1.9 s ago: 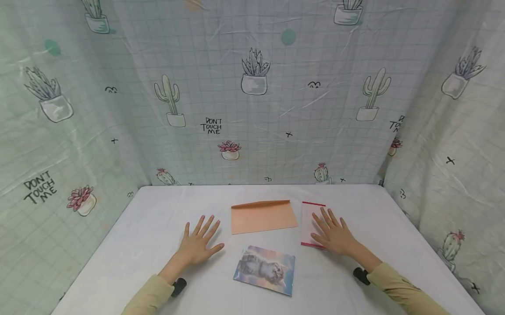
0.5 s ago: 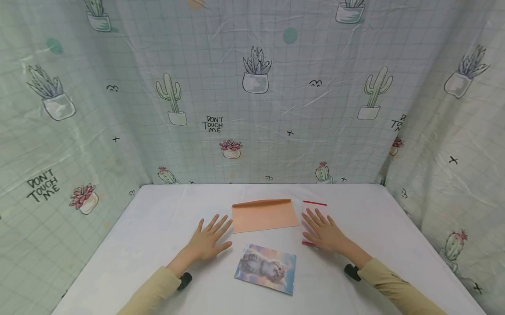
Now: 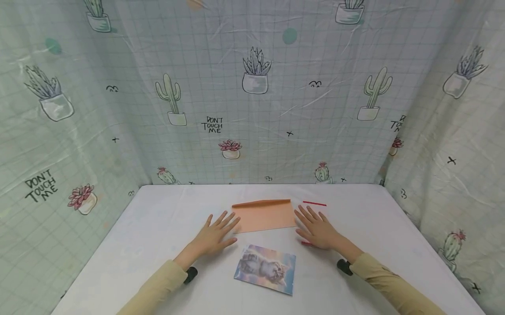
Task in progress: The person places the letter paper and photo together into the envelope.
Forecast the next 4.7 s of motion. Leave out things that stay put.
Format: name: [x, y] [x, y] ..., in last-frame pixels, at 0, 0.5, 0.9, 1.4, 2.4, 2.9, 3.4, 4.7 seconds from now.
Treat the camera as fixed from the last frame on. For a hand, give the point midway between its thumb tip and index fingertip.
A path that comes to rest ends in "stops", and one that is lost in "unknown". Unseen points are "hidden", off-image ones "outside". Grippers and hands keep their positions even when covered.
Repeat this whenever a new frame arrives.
right hand: [294, 221] [289, 217] [288, 212] [284, 210] [277, 214] [275, 211] [273, 208] [268, 208]

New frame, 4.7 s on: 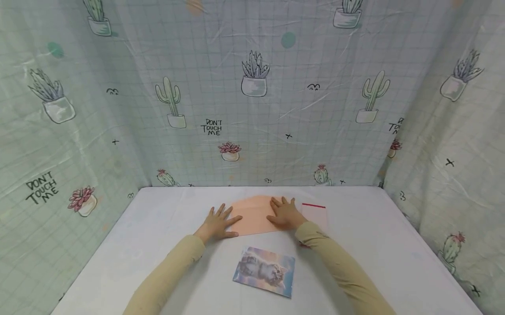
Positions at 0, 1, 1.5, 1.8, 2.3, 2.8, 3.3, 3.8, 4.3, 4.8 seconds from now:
right hand: [267, 210] [277, 208] [277, 215] [277, 224] [280, 240] [279, 254] [275, 268] [272, 271] [275, 270] [276, 270]

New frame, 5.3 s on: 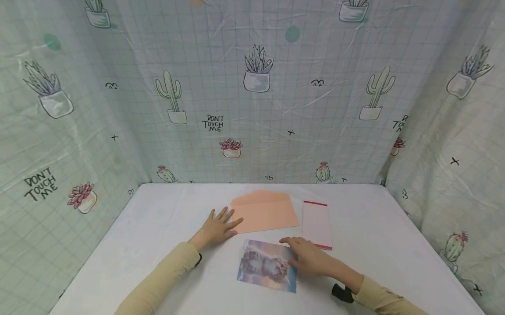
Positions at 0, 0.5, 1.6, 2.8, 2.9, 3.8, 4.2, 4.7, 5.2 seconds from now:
kitten photo: [268, 265] [273, 254] [282, 214] [285, 190] [285, 188] [284, 186] [283, 185] [281, 186] [274, 189]
right hand: [282, 253] [289, 237] [300, 202] [303, 181] [303, 179] [301, 177] [300, 175] [295, 173] [287, 176]

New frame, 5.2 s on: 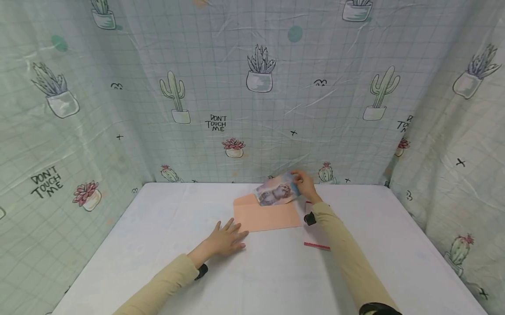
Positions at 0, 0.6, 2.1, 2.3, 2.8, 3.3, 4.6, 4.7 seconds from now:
kitten photo: [277, 190] [271, 194] [266, 198] [267, 199] [267, 199] [267, 200] [268, 205] [268, 205]
right hand: [289, 176] [287, 187] [281, 191] [282, 191] [280, 189] [281, 191] [282, 202] [281, 202]

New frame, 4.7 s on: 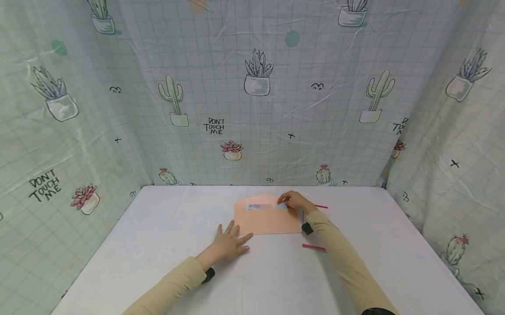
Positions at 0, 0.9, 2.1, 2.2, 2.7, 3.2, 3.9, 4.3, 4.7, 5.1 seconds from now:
right hand: [279, 203] [277, 207] [266, 208] [266, 210] [268, 212] [269, 213] [284, 210] [298, 207] [306, 206] [308, 207]

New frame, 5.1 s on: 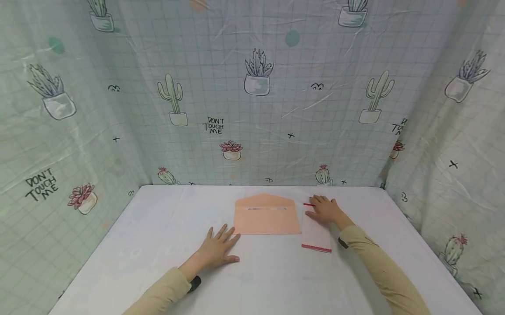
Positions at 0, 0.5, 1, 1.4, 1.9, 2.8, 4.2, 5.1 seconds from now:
red-edged letter paper: [316, 227] [316, 227] [317, 227] [316, 228] [317, 229] [325, 231] [306, 202] [310, 195]
right hand: [307, 206] [304, 209] [305, 213] [306, 214] [308, 210] [327, 204] [328, 193] [331, 187]

